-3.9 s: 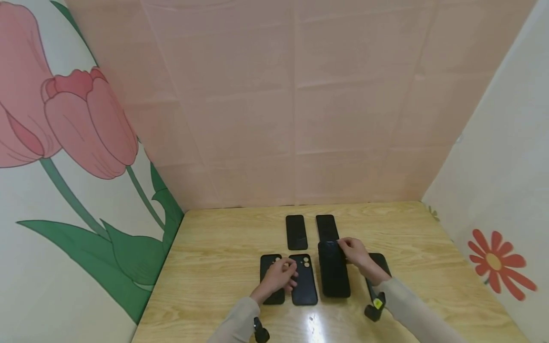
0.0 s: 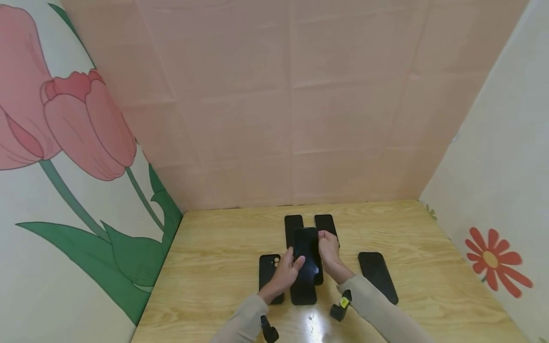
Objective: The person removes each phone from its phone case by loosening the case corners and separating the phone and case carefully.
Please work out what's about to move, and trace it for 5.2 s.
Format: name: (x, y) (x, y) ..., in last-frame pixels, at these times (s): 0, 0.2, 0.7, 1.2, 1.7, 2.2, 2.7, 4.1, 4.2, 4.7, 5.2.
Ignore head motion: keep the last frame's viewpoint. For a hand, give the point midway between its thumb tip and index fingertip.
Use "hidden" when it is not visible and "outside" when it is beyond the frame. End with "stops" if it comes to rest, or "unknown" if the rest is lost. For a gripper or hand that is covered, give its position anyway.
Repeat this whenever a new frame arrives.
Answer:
smartphone with black screen: (308, 255) (307, 256) (301, 256) (300, 254) (295, 247) (296, 245) (298, 244) (294, 249) stops
black phone case: (308, 257) (307, 258) (301, 258) (300, 256) (295, 248) (296, 247) (298, 246) (294, 250) stops
left hand: (314, 254) (312, 252) (307, 256) (307, 254) (303, 248) (305, 248) (305, 246) (301, 249) stops
right hand: (330, 237) (330, 238) (319, 235) (319, 234) (316, 242) (317, 248) (323, 248) (316, 250) stops

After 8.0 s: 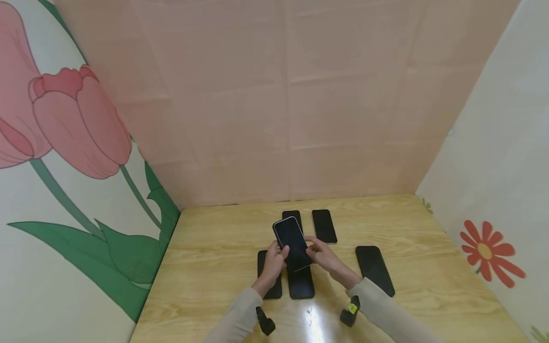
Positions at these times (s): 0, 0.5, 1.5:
right hand: (315, 246) (315, 251) (320, 257)

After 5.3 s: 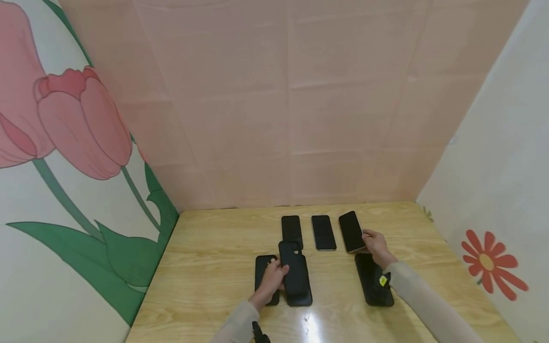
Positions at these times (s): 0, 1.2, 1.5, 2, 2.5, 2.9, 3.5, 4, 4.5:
black phone case: (293, 267) (292, 268) (292, 268) (294, 269) (304, 270) (306, 271) (318, 274) (325, 279) (331, 282)
left hand: (298, 265) (297, 265) (297, 264) (298, 262) (307, 264) (309, 263) (320, 267) (328, 272) (332, 277)
right hand: (374, 233) (375, 235) (374, 234) (377, 232) (377, 235) (374, 239) (377, 246) (384, 247) (386, 248)

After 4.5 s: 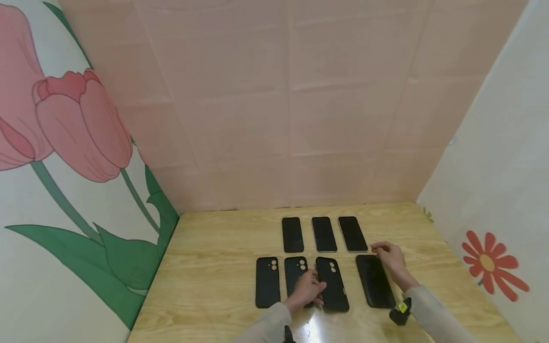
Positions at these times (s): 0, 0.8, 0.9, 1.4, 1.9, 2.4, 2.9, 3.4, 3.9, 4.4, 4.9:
smartphone in black case: (375, 281) (375, 281) (375, 281) (375, 281) (375, 280) (375, 280) (373, 280) (369, 277) (359, 269) (347, 267) (328, 268)
left hand: (333, 279) (332, 278) (332, 277) (326, 278) (322, 276) (317, 273) (314, 273) (315, 273) (316, 272) (316, 271) (321, 264)
right hand: (387, 249) (386, 256) (387, 256) (384, 263) (383, 262) (383, 257) (384, 253) (382, 250) (373, 241) (360, 238) (343, 242)

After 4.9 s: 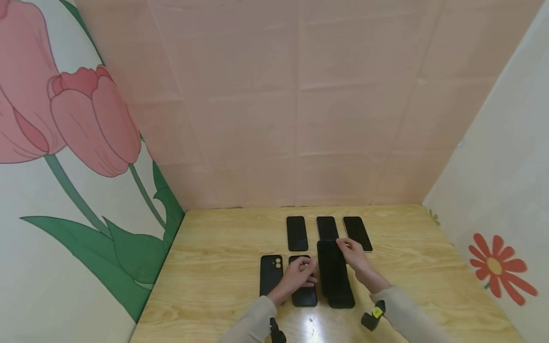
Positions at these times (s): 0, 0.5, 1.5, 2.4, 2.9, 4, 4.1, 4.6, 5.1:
smartphone in black case: (333, 268) (322, 267) (321, 266) (309, 260) (309, 260) (305, 260) (306, 260) (301, 255) (300, 244)
left hand: (326, 263) (328, 264) (328, 264) (313, 252) (314, 251) (304, 252) (306, 251) (302, 243) (303, 243)
right hand: (348, 242) (337, 240) (340, 248) (329, 241) (328, 247) (322, 245) stops

